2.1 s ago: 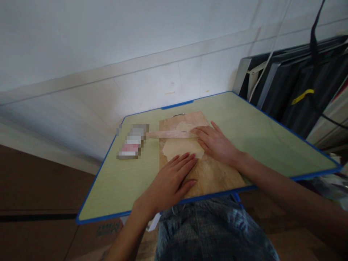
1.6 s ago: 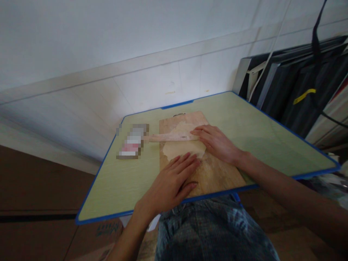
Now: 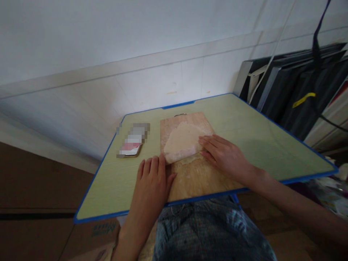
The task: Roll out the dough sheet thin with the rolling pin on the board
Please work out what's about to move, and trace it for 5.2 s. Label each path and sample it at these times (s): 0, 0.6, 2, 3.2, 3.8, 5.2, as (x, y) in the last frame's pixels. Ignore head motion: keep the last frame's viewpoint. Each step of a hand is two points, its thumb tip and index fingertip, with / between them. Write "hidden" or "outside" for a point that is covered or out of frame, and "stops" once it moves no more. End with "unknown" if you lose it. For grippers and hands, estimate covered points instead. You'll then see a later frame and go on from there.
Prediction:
wooden rolling pin: (183, 153) (180, 148) (182, 155) (184, 152) (184, 151) (186, 162)
left hand: (174, 171)/(166, 157) (173, 170)/(167, 163) (174, 171)/(170, 162) (178, 162)/(172, 154) (179, 161)/(171, 152) (186, 175)/(179, 159)
right hand: (202, 151)/(196, 144) (181, 134)/(175, 127) (178, 140)/(173, 134) (177, 141)/(174, 134) (173, 139)/(171, 132) (188, 148)/(184, 144)

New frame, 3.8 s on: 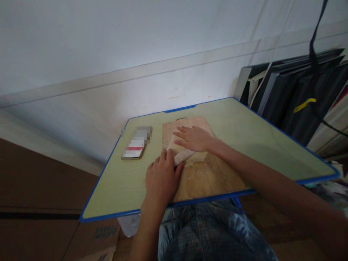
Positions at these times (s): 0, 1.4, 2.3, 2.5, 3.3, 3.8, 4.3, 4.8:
wooden rolling pin: (186, 154) (188, 164) (188, 164) (187, 162) (184, 148) (185, 144) (184, 141) (184, 137)
left hand: (181, 163)/(173, 154) (188, 176)/(181, 161) (188, 179)/(182, 163) (188, 178)/(181, 160) (180, 152)/(174, 146) (178, 143)/(172, 145) (172, 133)/(171, 136) (170, 131)/(167, 140)
right hand: (176, 142)/(174, 135) (190, 150)/(186, 146) (191, 151)/(187, 149) (190, 150)/(187, 148) (182, 134)/(183, 135) (183, 128)/(182, 130) (178, 140)/(180, 141) (182, 143)/(180, 137)

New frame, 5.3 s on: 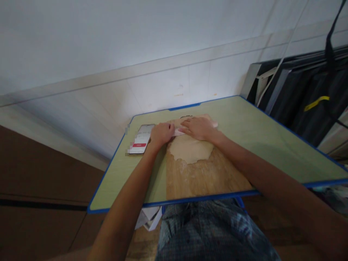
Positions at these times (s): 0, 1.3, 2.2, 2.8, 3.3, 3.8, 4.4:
right hand: (179, 130)/(183, 127) (182, 120)/(183, 120) (184, 124)/(185, 123) (182, 121)/(183, 122) (184, 126)/(187, 127) (185, 124)/(186, 125) (184, 121)/(184, 123)

